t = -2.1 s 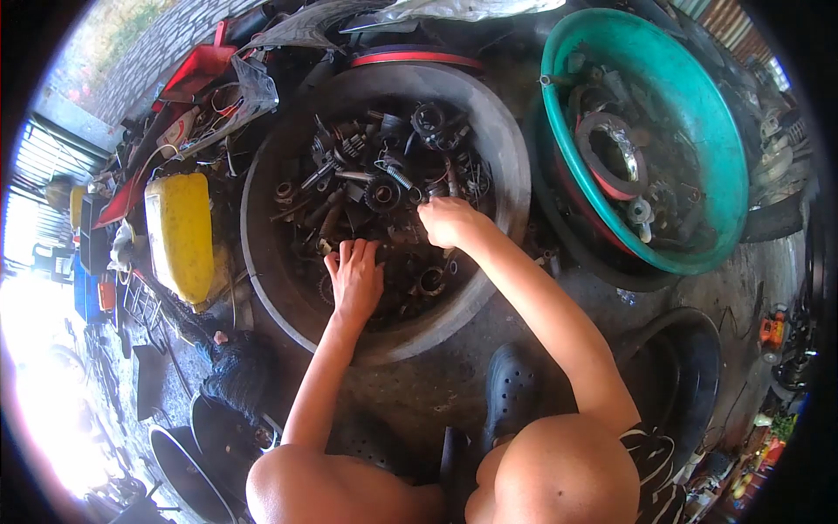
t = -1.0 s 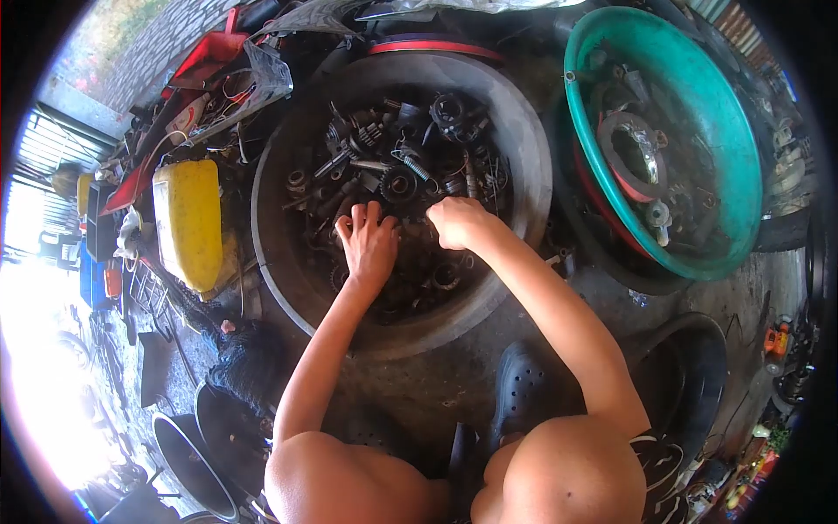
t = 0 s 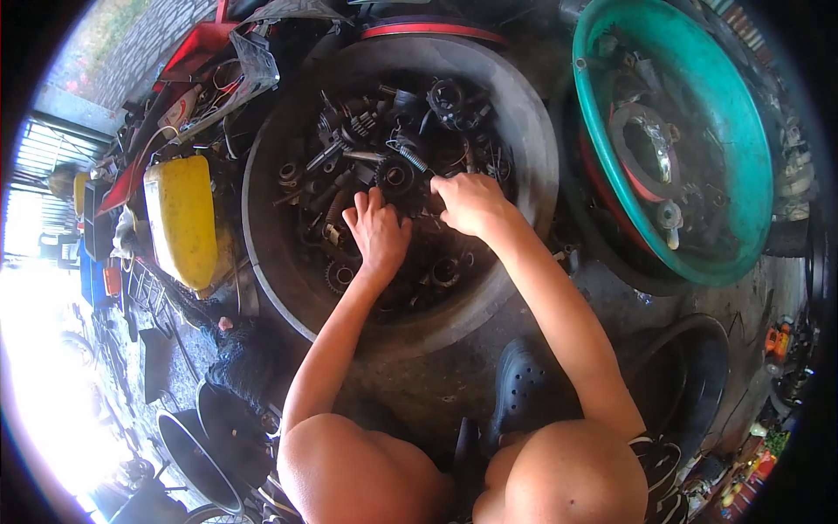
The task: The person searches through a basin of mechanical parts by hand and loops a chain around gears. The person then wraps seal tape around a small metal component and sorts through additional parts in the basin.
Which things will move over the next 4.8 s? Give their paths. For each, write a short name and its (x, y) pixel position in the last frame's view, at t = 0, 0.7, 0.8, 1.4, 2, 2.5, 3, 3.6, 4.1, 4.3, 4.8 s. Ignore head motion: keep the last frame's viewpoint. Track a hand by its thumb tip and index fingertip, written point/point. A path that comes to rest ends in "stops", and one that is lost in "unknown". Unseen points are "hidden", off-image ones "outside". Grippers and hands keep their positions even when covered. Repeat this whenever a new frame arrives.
white roll of seal tape: hidden (409, 220) (402, 231) (378, 218) (382, 223) (367, 219) (341, 204) (344, 206) (376, 227) (372, 225) (359, 218)
left hand: (405, 222)/(394, 218) (400, 230)/(386, 227) (393, 236)/(377, 234) (369, 228)/(361, 223) (369, 229)/(358, 226) (357, 222)/(351, 222) (332, 218)/(337, 222) (340, 222)/(325, 208) (361, 227)/(341, 198) (354, 226)/(339, 199) (339, 225)/(342, 201)
right hand: (450, 205)/(444, 195) (449, 203)/(443, 193) (450, 203)/(443, 194) (419, 230)/(404, 203) (412, 219)/(417, 211) (404, 210)/(410, 202) (407, 208)/(411, 201) (401, 212)/(406, 205) (394, 183)/(392, 185) (414, 147)/(410, 160) (397, 177)/(417, 176)

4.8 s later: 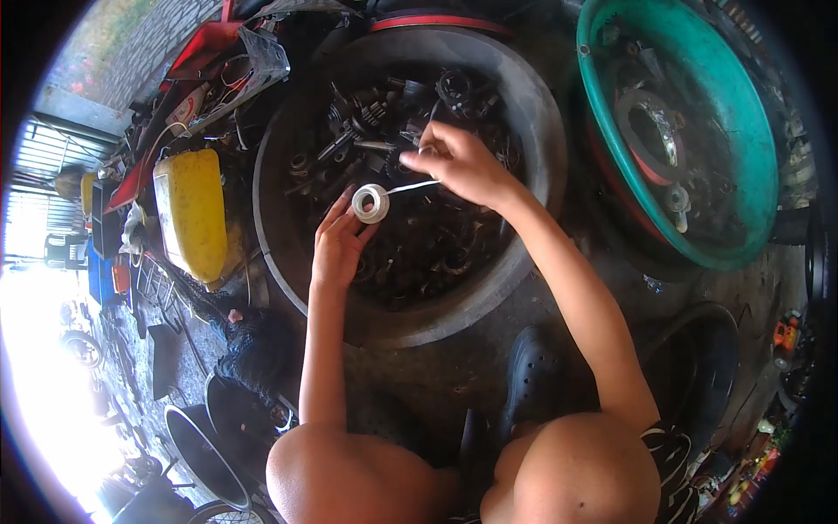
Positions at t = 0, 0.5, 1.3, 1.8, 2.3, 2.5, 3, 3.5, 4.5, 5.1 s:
white roll of seal tape: (371, 203) (371, 210) (354, 191) (344, 222) (351, 254) (341, 247) (167, 270) (317, 219) (319, 207) (319, 207)
short strip of white seal tape: hidden hidden (384, 216) (371, 186) (363, 235) (361, 254) (394, 223) (383, 202) (384, 201) (385, 212)
left hand: (350, 211)/(354, 189) (352, 208)/(353, 187) (355, 200)/(345, 179) (322, 211)/(339, 189) (350, 198)/(359, 214) (331, 192)/(340, 208) (235, 202)/(245, 202) (326, 200)/(314, 188) (383, 219)/(380, 201) (380, 223)/(381, 219)
right hand: (408, 161)/(428, 161) (410, 204)/(419, 202) (373, 197)/(383, 217) (374, 210)/(382, 201) (375, 269)/(385, 256) (374, 255)/(394, 247) (400, 225)/(417, 228) (397, 212)/(374, 195) (389, 196)/(385, 191) (393, 200)/(390, 190)

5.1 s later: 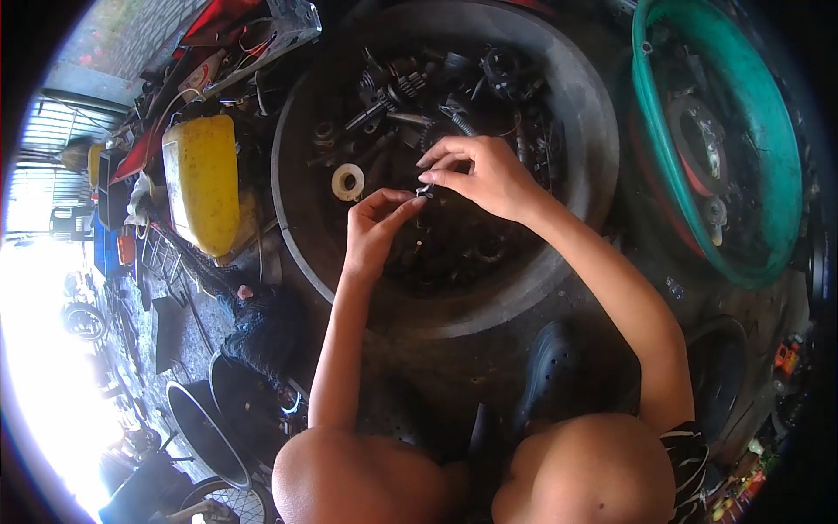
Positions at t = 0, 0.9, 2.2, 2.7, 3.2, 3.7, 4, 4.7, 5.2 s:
left hand: (417, 203)/(417, 198) (405, 199)/(397, 199) (414, 202)/(420, 192) (414, 208)/(417, 196) (417, 206)/(421, 189) (426, 210)/(424, 189) (424, 207)/(427, 200) (400, 203)/(431, 186) (394, 196)/(387, 178)
right hand: (436, 180)/(433, 168) (440, 205)/(427, 176) (435, 183)/(426, 164) (435, 213)/(431, 185) (442, 190)/(444, 180) (433, 192)/(429, 182) (435, 188)/(438, 182) (439, 188)/(440, 181) (461, 181)/(437, 169)

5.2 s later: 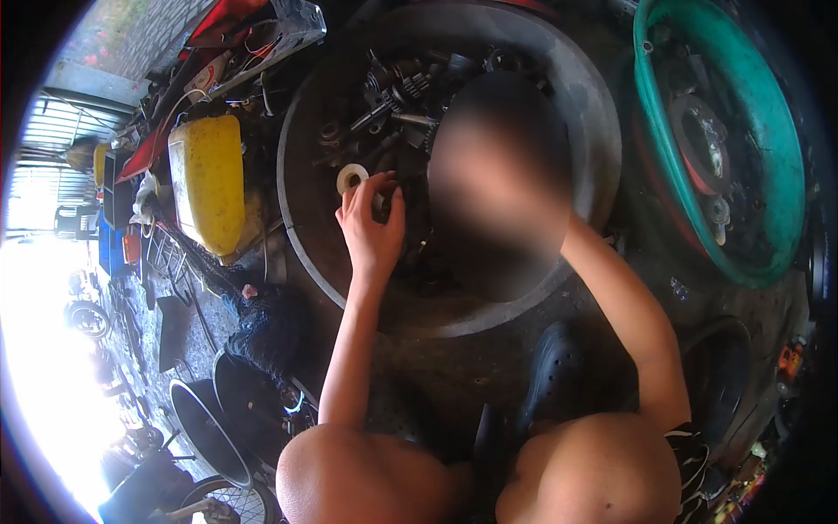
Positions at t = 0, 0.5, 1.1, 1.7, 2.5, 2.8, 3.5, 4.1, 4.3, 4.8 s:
pale blue-grey scrap: hidden hidden hidden hidden (374, 211) (389, 200) hidden hidden hidden hidden
left hand: (398, 196)/(391, 178) (414, 224)/(417, 191) (405, 215)/(408, 202) (391, 219)/(392, 207) (374, 219)/(367, 207) (346, 148)/(314, 123) (412, 225)/(401, 211) (413, 226)/(404, 214) (413, 220)/(403, 212) (402, 195)/(393, 194)
right hand: (464, 180)/(441, 168) (483, 177)/(469, 159) (470, 202)/(462, 194) (487, 109)/(499, 91) (504, 190)/(499, 188) (493, 198)/(486, 195) (470, 225)/(462, 217) (465, 218)/(459, 213) (462, 216)/(459, 213) (483, 174)/(486, 158)

